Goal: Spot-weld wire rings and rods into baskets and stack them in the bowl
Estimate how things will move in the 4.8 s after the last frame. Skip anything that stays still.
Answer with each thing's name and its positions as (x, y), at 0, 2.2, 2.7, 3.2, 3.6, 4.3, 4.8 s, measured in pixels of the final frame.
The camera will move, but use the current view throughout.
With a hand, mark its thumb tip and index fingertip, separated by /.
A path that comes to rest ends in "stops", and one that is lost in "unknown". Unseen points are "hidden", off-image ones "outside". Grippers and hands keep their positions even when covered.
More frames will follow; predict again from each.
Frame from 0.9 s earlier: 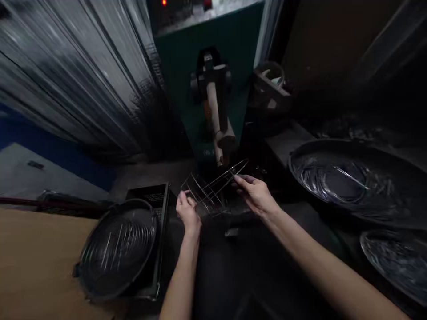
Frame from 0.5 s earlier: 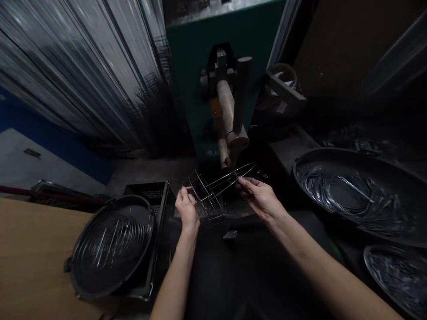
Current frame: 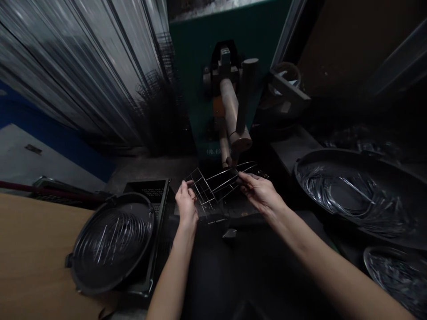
round wire basket frame: hidden hidden (115, 248) (139, 216) (243, 239) (252, 242) (255, 247)
left hand: (185, 178)/(192, 181) outside (103, 251)/(103, 258) (64, 238)/(90, 229) (249, 232)/(243, 229) (235, 253)/(236, 222) (247, 266)/(241, 221)

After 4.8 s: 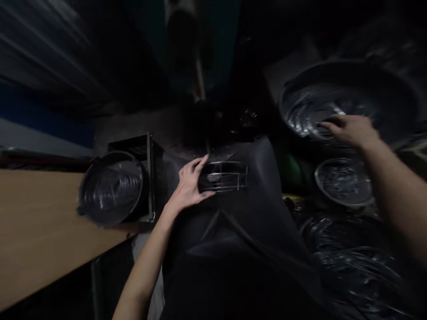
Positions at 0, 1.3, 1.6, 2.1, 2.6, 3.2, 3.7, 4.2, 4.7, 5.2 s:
round wire basket frame: (224, 176) (218, 165) (209, 141) (209, 125) (203, 122) stops
curved wire handle rod: hidden (218, 120) (213, 92) (209, 99) (208, 104) (206, 108) (210, 104) stops
curved wire handle rod: hidden hidden hidden hidden hidden hidden hidden hidden (384, 66) (280, 103)
left hand: (212, 189)/(206, 156) (205, 167)/(187, 144) (198, 142)/(174, 116) (194, 129)/(170, 102) (189, 119)/(161, 89) (187, 114)/(169, 86) (181, 161)/(159, 146) (210, 167)/(208, 155) (341, 113)/(343, 97) (264, 129)/(269, 137)

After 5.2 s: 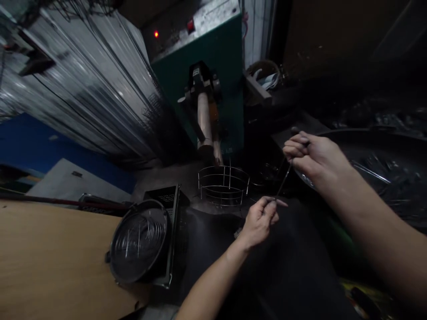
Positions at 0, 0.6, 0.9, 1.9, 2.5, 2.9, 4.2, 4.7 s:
round wire basket frame: (223, 186) (229, 184) (227, 185) (223, 183) (260, 265) (247, 259) (248, 261) (249, 262)
curved wire handle rod: (230, 170) (231, 165) (227, 172) hidden (253, 170) (235, 191) (260, 191) (260, 192)
curved wire handle rod: (285, 179) (235, 156) (226, 164) (225, 168) (246, 175) (235, 199) (260, 197) (259, 196)
left hand: (275, 198)/(285, 203) (215, 185)/(201, 161) (211, 182)/(196, 166) (206, 179)/(198, 166) (233, 258)/(225, 226) (243, 223)/(250, 214) (241, 190)/(244, 190) (240, 188)/(243, 188)
right hand: (291, 128)/(302, 133) (228, 146)/(230, 148) (216, 150)/(222, 152) (212, 148)/(217, 148) (279, 202)/(272, 191) (229, 186)/(225, 185) (260, 254)/(263, 259) (257, 243)/(257, 248)

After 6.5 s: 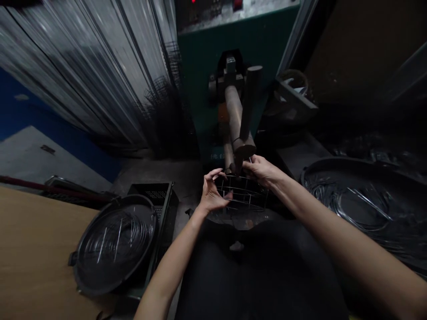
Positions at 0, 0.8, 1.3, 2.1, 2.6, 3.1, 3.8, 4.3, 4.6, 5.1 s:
round wire basket frame: (244, 196) (242, 191) (235, 192) (240, 200) (252, 256) outside outside outside outside outside
curved wire handle rod: hidden hidden hidden hidden hidden (285, 253) (272, 252) (266, 255) (257, 243) (251, 220)
curved wire handle rod: hidden hidden hidden hidden hidden (285, 257) (273, 255) (266, 256) (257, 244) (251, 221)
left hand: (230, 192)/(219, 171) (225, 189)/(214, 170) (221, 187)/(209, 171) (223, 201)/(215, 177) unknown
right hand: (233, 161)/(243, 161) (236, 155)/(244, 156) (231, 158)/(240, 157) (245, 142)/(254, 145) unknown

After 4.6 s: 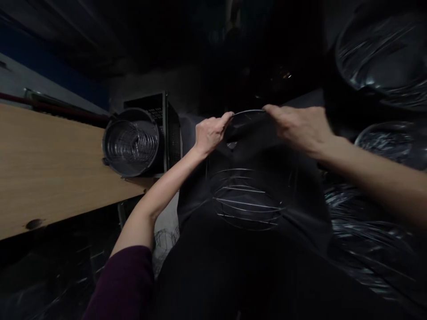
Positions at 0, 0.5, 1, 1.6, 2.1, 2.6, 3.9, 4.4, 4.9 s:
round wire basket frame: (246, 199) (244, 185) (239, 151) (239, 145) (242, 139) (235, 139) (221, 88) (218, 66) (207, 61)
curved wire handle rod: (248, 110) (245, 90) (231, 26) (233, 15) (235, 10) (231, 7) (250, 22) (256, 19) (248, 11)
curved wire handle rod: (248, 111) (245, 92) (231, 28) (233, 17) (235, 13) (231, 10) hidden (256, 33) (249, 22)
left hand: (230, 122)/(233, 117) (228, 100)/(235, 93) (213, 38)/(219, 36) (214, 24)/(218, 29) (218, 19)/(217, 33) (210, 24)/(212, 37) (172, 82)/(186, 89) (177, 63)/(186, 71) (169, 65)/(179, 71)
right hand: (275, 120)/(266, 107) (274, 98)/(256, 86) (267, 27)/(245, 25) (262, 18)/(248, 21) (254, 9)/(254, 19) (249, 5)/(254, 27) (393, 119)/(409, 129) (409, 101)/(412, 115) (249, 9)/(254, 21)

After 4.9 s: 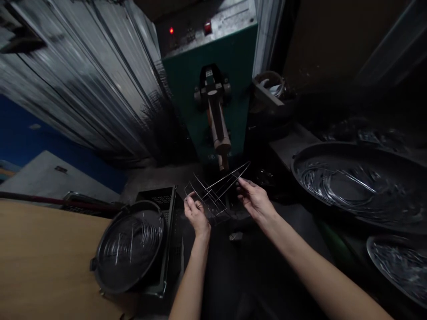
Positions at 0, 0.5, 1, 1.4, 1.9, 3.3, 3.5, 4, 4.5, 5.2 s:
round wire basket frame: (213, 192) (213, 192) (210, 192) (212, 192) (209, 190) (222, 197) (219, 198) (212, 197) (209, 194) (209, 192)
curved wire handle rod: (236, 172) (235, 170) (231, 170) (231, 169) (227, 168) (240, 180) (240, 178) (234, 177) (233, 172) (230, 170)
curved wire handle rod: (238, 177) (237, 175) (232, 173) (233, 172) (229, 171) (243, 187) (242, 184) (238, 182) (235, 176) (231, 174)
short metal strip: (237, 178) (231, 175) (228, 173) hidden hidden hidden hidden hidden hidden hidden
short metal strip: hidden hidden hidden hidden hidden hidden hidden (250, 190) (229, 177) (227, 173)
left hand: (188, 196)/(194, 194) (189, 192)/(195, 190) (188, 191)/(194, 189) (187, 191)/(193, 187) (185, 189)/(192, 187) (199, 197)/(201, 198) (197, 196)/(200, 197) (186, 196)/(193, 198) (185, 190)/(192, 192) (184, 185)/(192, 188)
right hand: (237, 178)/(241, 180) (232, 177)/(237, 179) (230, 175)/(234, 176) (236, 177)/(239, 179) (225, 197)/(225, 198) (400, 264)/(397, 258) outside/(426, 262) (253, 191)/(256, 193) (229, 179)/(234, 179) (228, 174)/(233, 174)

